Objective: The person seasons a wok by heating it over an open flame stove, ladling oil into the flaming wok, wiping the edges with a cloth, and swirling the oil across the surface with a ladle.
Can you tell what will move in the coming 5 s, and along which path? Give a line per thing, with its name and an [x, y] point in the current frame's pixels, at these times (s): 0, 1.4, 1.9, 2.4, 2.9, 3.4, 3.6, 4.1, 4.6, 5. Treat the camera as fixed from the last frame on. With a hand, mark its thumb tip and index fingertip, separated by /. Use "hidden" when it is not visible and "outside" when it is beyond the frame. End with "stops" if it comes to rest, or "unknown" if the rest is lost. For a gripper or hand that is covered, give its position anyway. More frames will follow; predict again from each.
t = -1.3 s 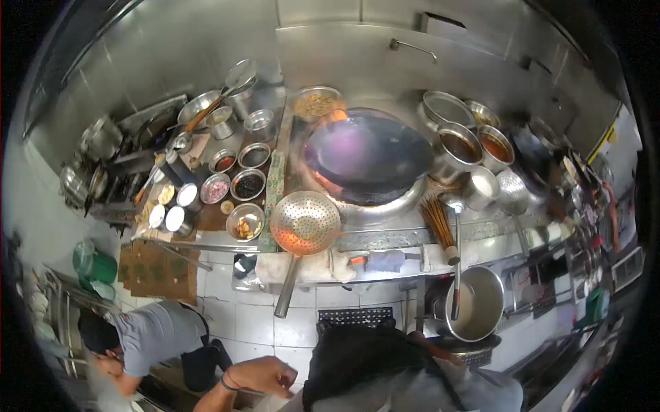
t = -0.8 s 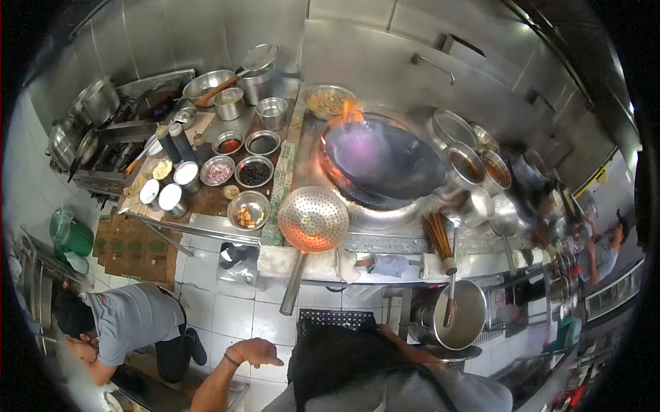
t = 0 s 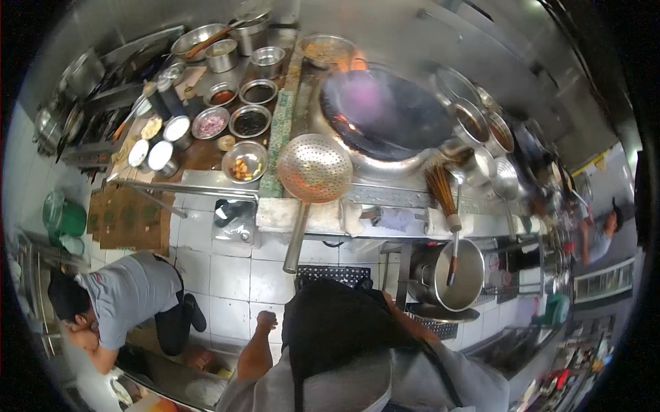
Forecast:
light blue cloth: [397, 219] [455, 156] [447, 135] [446, 135] [450, 137] [449, 138] [450, 138] stops
left hand: [272, 323]/[271, 324] [292, 317]/[287, 317] [298, 316]/[293, 318] [290, 315]/[286, 316] [289, 317]/[286, 319] [288, 314]/[285, 316] [297, 287]/[299, 291] [409, 249]/[411, 251] [411, 233]/[415, 232] [382, 271]/[381, 271]
right hand: [375, 303]/[375, 303] [469, 155]/[459, 152] [456, 128]/[450, 126] [454, 130]/[448, 128] [460, 131]/[455, 129] [458, 133]/[454, 130] [459, 135]/[454, 132] [462, 140]/[453, 136] stops

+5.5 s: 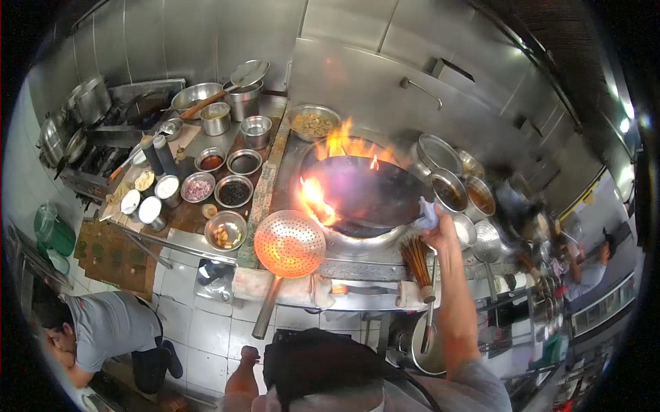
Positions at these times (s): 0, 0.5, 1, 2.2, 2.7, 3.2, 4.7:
left hand: [261, 360]/[255, 357] [248, 359]/[245, 358] [244, 351]/[241, 353] [256, 355]/[248, 357] [253, 358]/[246, 360] [252, 355]/[245, 356] [250, 352]/[243, 351]
right hand: [437, 204]/[427, 204] [443, 200]/[435, 199] [446, 199]/[437, 198] [439, 206]/[430, 204] [435, 211]/[427, 208] [439, 213]/[432, 209] [427, 213]/[421, 208]

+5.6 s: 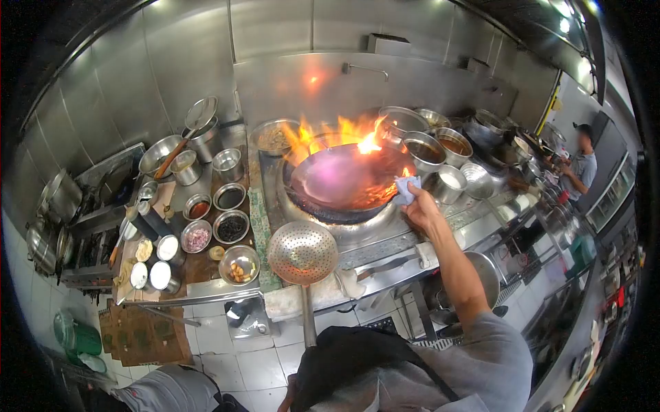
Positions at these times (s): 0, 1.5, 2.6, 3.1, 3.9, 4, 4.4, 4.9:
light blue cloth: [406, 190] [417, 205] [410, 344] [407, 335] [400, 313] [398, 319] [400, 334] [411, 326]
left hand: [307, 371]/[302, 373] [308, 372]/[304, 372] [307, 372]/[305, 372] [311, 370]/[310, 370] [376, 317]/[384, 321] [383, 314]/[396, 315] [394, 335]/[396, 334] [406, 321]/[404, 332]
right hand: [410, 181]/[403, 180] [420, 200]/[413, 198] [400, 351]/[402, 352] [416, 356]/[417, 356] [413, 313]/[400, 302] [406, 320]/[392, 310] [407, 338]/[401, 324] [426, 311]/[414, 317]

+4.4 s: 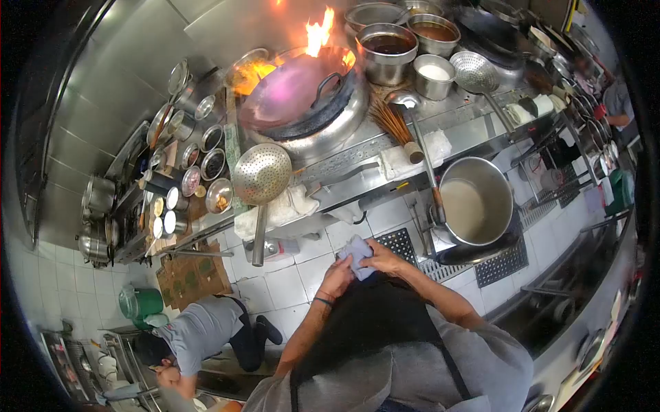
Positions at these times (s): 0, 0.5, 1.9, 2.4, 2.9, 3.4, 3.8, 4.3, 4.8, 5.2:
large black wok: [293, 91] [293, 91] [293, 91] [293, 91] [286, 91] [281, 95] [278, 95] [269, 100] [269, 96] [261, 95]
light blue cloth: [357, 256] [347, 251] [342, 227] [354, 72] [325, 87] [309, 90] stops
left hand: [349, 257]/[357, 255] [330, 246]/[335, 258] [361, 255]/[365, 241] [301, 254]/[304, 250] [307, 268]/[306, 265] [323, 272]/[323, 273] [338, 313]/[338, 316] [335, 301]/[334, 306] [300, 292]/[299, 291] [299, 287]/[299, 287]
right hand: [358, 263]/[361, 245] [371, 235]/[360, 239] [360, 211]/[338, 224] [359, 78]/[352, 65] [335, 83]/[322, 80] [323, 85]/[309, 81] [318, 83]/[308, 82] [321, 86]/[308, 82] [330, 89]/[317, 81] [328, 91]/[314, 83]

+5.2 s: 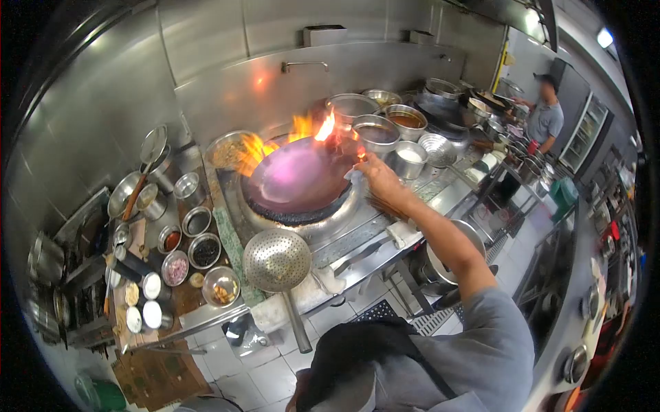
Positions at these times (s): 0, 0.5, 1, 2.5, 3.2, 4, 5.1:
light blue cloth: [354, 176] [352, 179] [355, 178] [423, 303] [415, 306] [407, 299] [400, 283]
left hand: [313, 372]/[312, 372] [317, 369]/[316, 370] [336, 372]/[334, 375] [575, 262]/[576, 268] [568, 269]/[569, 277] [523, 309]/[526, 322] [354, 316]/[354, 314]
right hand: [371, 174]/[358, 166] [366, 177]/[353, 169] [366, 175]/[357, 170] [435, 292]/[428, 294] [424, 294]/[417, 294] [416, 284]/[406, 290] [403, 273]/[397, 273]

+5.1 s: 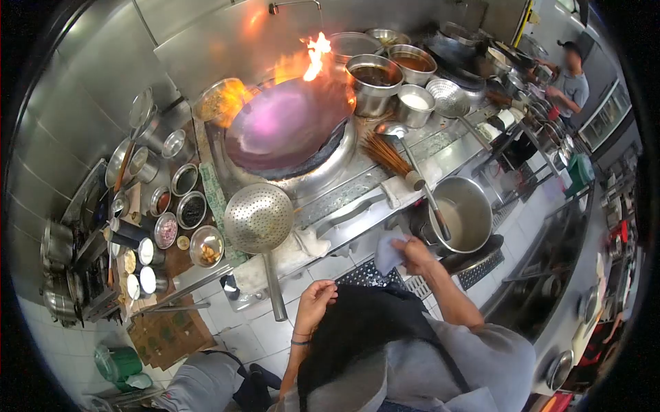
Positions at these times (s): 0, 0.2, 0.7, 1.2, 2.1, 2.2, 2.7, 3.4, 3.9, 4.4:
large black wok: [288, 124] [288, 124] [288, 124] [294, 120] [292, 109] [291, 110] [302, 105] [302, 105] [282, 120] [282, 117]
light blue cloth: [390, 250] [376, 224] [360, 213] stops
long-handled steel ladle: [419, 175] [419, 175] [419, 175] [419, 175] [419, 175] [419, 175] [419, 175] [419, 175] [420, 175] [433, 130]
left hand: [331, 287]/[333, 284] [330, 285]/[333, 281] [328, 295]/[331, 291] [374, 124]/[361, 129] [318, 141]/[306, 141] [316, 146]/[306, 147] [352, 186]/[335, 167] [346, 178]/[343, 166] [339, 142]/[327, 147] [326, 169]/[314, 155]
right hand: [392, 241]/[386, 239] [382, 214]/[375, 211] [391, 241]/[391, 240] [386, 250]/[384, 246] [389, 241]/[385, 241] [384, 230]/[382, 229] [389, 212]/[387, 218] [407, 216]/[399, 220] [434, 211]/[435, 214] [435, 182]/[440, 190]

